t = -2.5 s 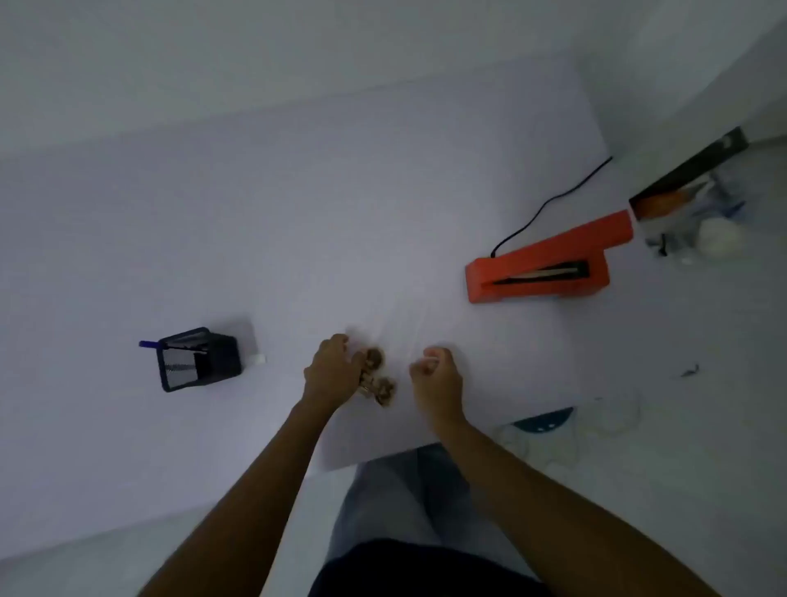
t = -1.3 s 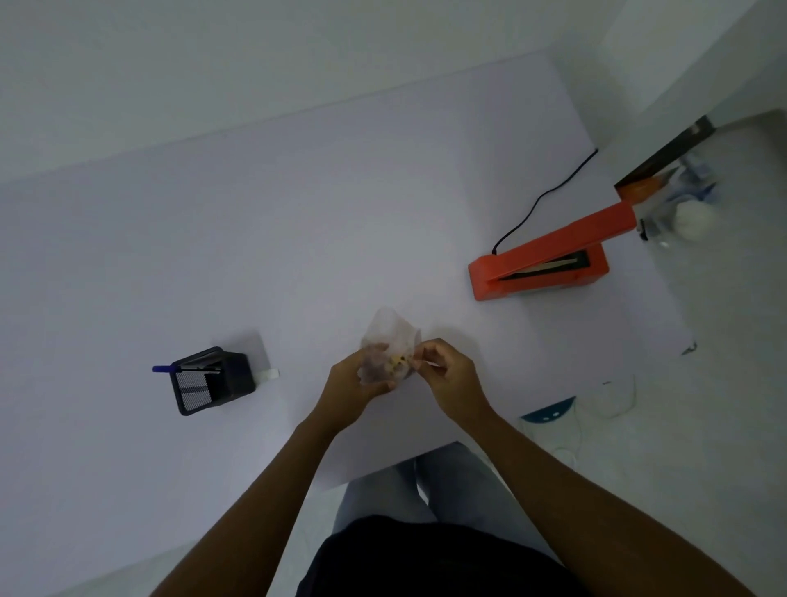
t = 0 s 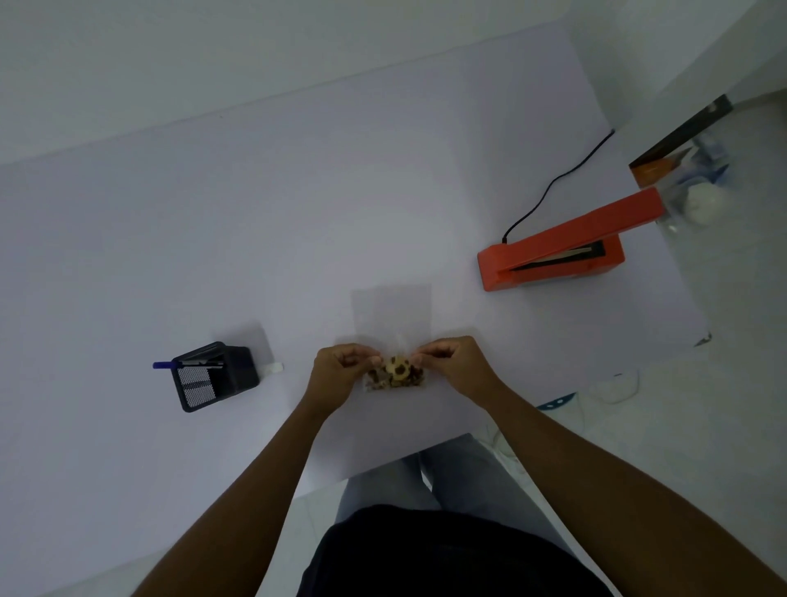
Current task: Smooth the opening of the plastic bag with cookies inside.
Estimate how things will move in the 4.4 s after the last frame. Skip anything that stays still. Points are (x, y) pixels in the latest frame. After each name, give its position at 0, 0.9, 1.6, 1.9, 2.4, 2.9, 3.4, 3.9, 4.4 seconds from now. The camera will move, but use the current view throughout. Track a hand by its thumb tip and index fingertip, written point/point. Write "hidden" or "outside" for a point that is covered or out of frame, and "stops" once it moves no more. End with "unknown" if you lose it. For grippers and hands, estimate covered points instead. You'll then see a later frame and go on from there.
left hand: (376, 363)/(376, 359) (375, 357)/(361, 359) (418, 388)/(407, 357) (437, 403)/(417, 356) (442, 406)/(420, 355) stops
right hand: (416, 359)/(417, 354) (415, 361)/(425, 370) (446, 323)/(447, 346) (413, 317)/(402, 329) (415, 271)/(405, 283) (388, 278)/(376, 292) (414, 298)/(395, 311) (428, 276)/(411, 285) (403, 332)/(414, 304)

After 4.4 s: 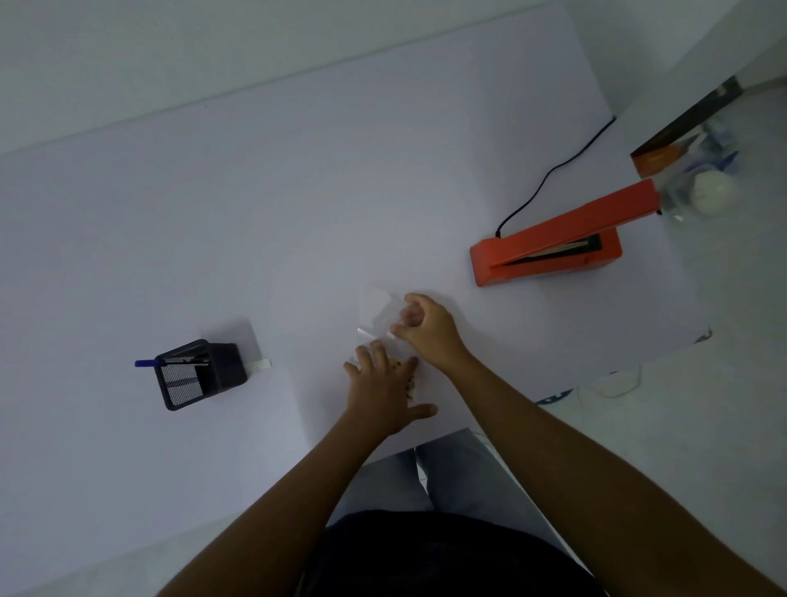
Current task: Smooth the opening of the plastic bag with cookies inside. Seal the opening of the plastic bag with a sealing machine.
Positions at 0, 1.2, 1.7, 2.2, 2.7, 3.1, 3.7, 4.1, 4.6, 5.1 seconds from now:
clear plastic bag of cookies: (385, 330) (555, 317) (563, 305) stops
orange heat sealer: (550, 247) (550, 247) (550, 247) (550, 247) (550, 247) (550, 247) (555, 243) (536, 251) stops
left hand: (434, 407)/(410, 353) (534, 292)/(540, 308) (533, 267)/(539, 275) (527, 266)/(534, 278) (529, 265)/(526, 276) (526, 264)/(531, 278) (526, 263)/(533, 278) (523, 262)/(532, 276) (521, 264)/(524, 280) (522, 265)/(530, 277)
right hand: (393, 328)/(405, 300) (577, 287)/(570, 294) (574, 261)/(567, 268) (573, 261)/(565, 268) (575, 256)/(575, 265) (646, 220)/(634, 239) (645, 198)/(641, 207) (629, 216)/(623, 233) (621, 222)/(611, 238) (618, 224)/(611, 237)

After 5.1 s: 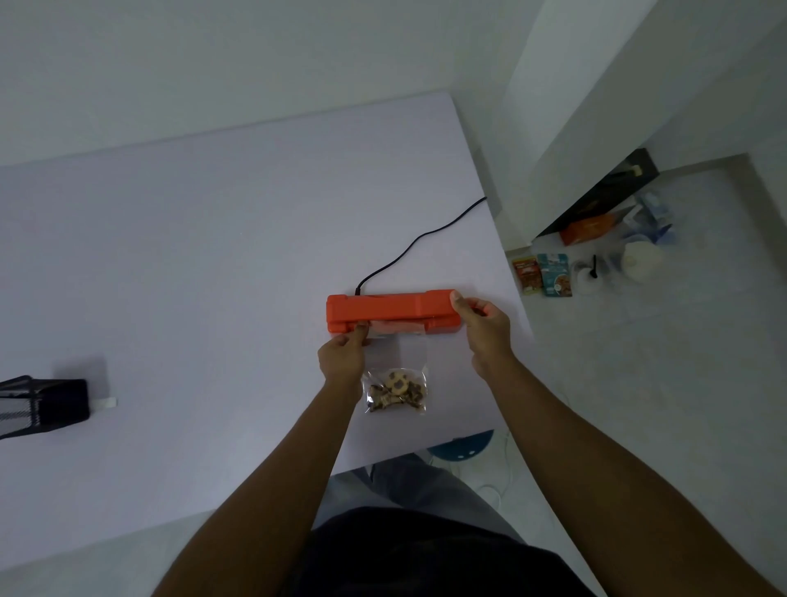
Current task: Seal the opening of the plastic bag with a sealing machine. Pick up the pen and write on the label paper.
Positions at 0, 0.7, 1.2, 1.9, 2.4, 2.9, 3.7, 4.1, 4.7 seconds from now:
clear plastic bag of cookies: (396, 368) (396, 368) (395, 364) (395, 359) (413, 343) (366, 352) (206, 375) (216, 367) (154, 386)
left hand: (363, 325)/(368, 337) (363, 323)/(368, 337) (366, 321)/(366, 338) (362, 323)/(364, 329) (406, 304)/(407, 300) (339, 327)/(349, 324) (181, 369)/(192, 387) (198, 376)/(189, 378) outside
right hand: (453, 294)/(458, 304) (451, 294)/(457, 305) (439, 280)/(434, 288) (441, 324)/(449, 292) (440, 323)/(447, 297) (414, 368)/(387, 349) (240, 381)/(228, 385) (247, 368)/(259, 368) (97, 350)/(98, 355)

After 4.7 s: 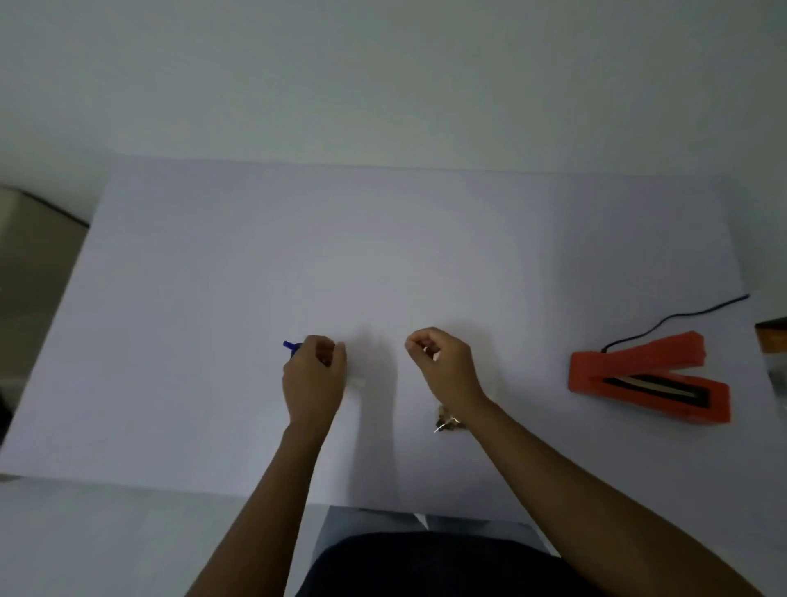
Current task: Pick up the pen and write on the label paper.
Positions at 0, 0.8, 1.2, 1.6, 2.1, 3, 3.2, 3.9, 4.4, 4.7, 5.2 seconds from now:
blue marker pen: (290, 346) (306, 332) (348, 337) (358, 361) (348, 354) (381, 393) (385, 389) (394, 378) (389, 388) (373, 389) (356, 389)
small blue pen cap: hidden hidden (330, 307) (263, 344) (238, 362) (260, 358) (263, 358) (300, 344) (375, 344) stops
black mesh pen holder: (317, 362) (319, 357) (313, 314) (297, 303) (296, 312) stops
left hand: (338, 343)/(335, 347) (284, 359)/(280, 375) (275, 317)/(267, 333) (290, 324)/(292, 310) (304, 359)/(290, 385) (297, 363)/(294, 363) (297, 364)/(294, 364) (357, 384)/(357, 377) (349, 385)/(352, 369) (343, 382)/(345, 367) (336, 374)/(330, 377)
right hand: (412, 344)/(411, 349) (305, 338)/(309, 332) (368, 322)/(376, 302) (358, 328)/(331, 355) (336, 333)/(321, 360) (373, 370)/(355, 395) (377, 366)/(358, 390) (386, 355)/(370, 368) (377, 366)/(370, 375) (363, 376)/(364, 366) (350, 384)/(353, 365)

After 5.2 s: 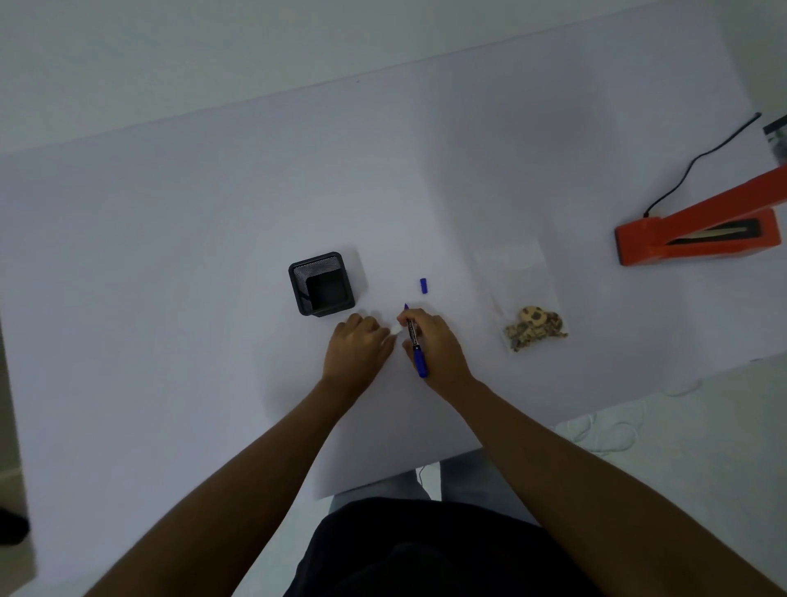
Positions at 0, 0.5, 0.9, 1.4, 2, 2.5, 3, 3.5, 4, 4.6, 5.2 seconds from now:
blue marker pen: (416, 343) (416, 349) (421, 333) (427, 336) (417, 330) (415, 329) (414, 326) (415, 327) (419, 327) stops
left hand: (389, 336)/(380, 341) (383, 343)/(381, 350) (399, 341)/(395, 350) stops
right hand: (405, 341)/(401, 320) (400, 334)/(400, 324) (404, 311)/(394, 327) (404, 324)/(407, 350) (400, 325)/(404, 348) (401, 324)/(403, 347) stops

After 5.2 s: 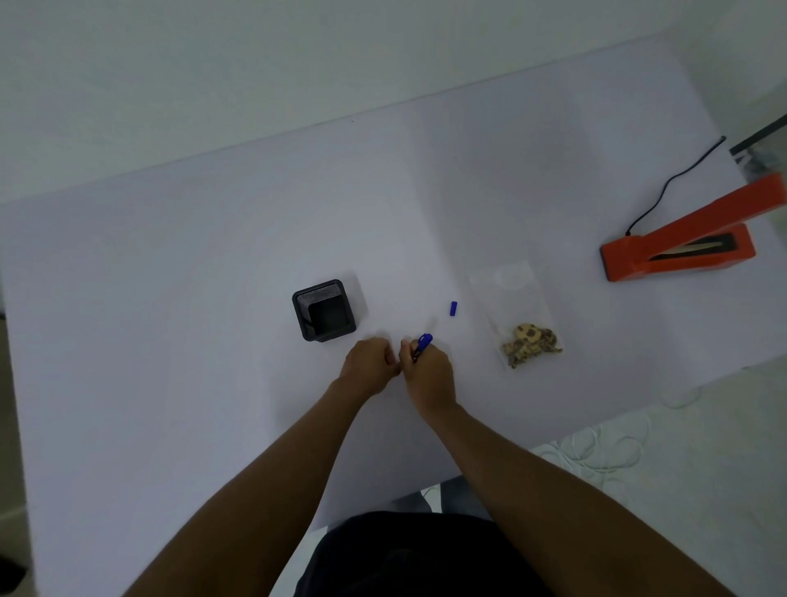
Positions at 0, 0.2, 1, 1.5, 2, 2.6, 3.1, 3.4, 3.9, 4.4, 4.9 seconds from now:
blue marker pen: (421, 347) (422, 348) (425, 345) (426, 347) (441, 350) (495, 357) (563, 284) (583, 255) (610, 233) (434, 196) (299, 318)
small blue pen cap: (453, 309) (453, 309) (453, 309) (453, 309) (453, 309) (453, 308) (440, 281) (413, 272) (415, 291) hidden hidden
left hand: (400, 363)/(390, 369) (399, 364)/(389, 369) (403, 365)/(392, 367) (402, 365)/(391, 367) (395, 347)/(393, 353) (452, 308)/(444, 312) (441, 292)/(436, 277) (416, 284)/(408, 260) (399, 294)/(413, 257) (302, 238)/(335, 256) (273, 297)/(273, 314)
right hand: (405, 343)/(406, 365) (407, 345)/(408, 368) (411, 341)/(410, 365) (411, 341)/(411, 365) (419, 334)/(420, 358) (474, 340)/(469, 360) (566, 229)/(484, 265) (568, 175)/(465, 243) (562, 135)/(470, 253) (358, 156)/(352, 226) (359, 302)/(365, 312)

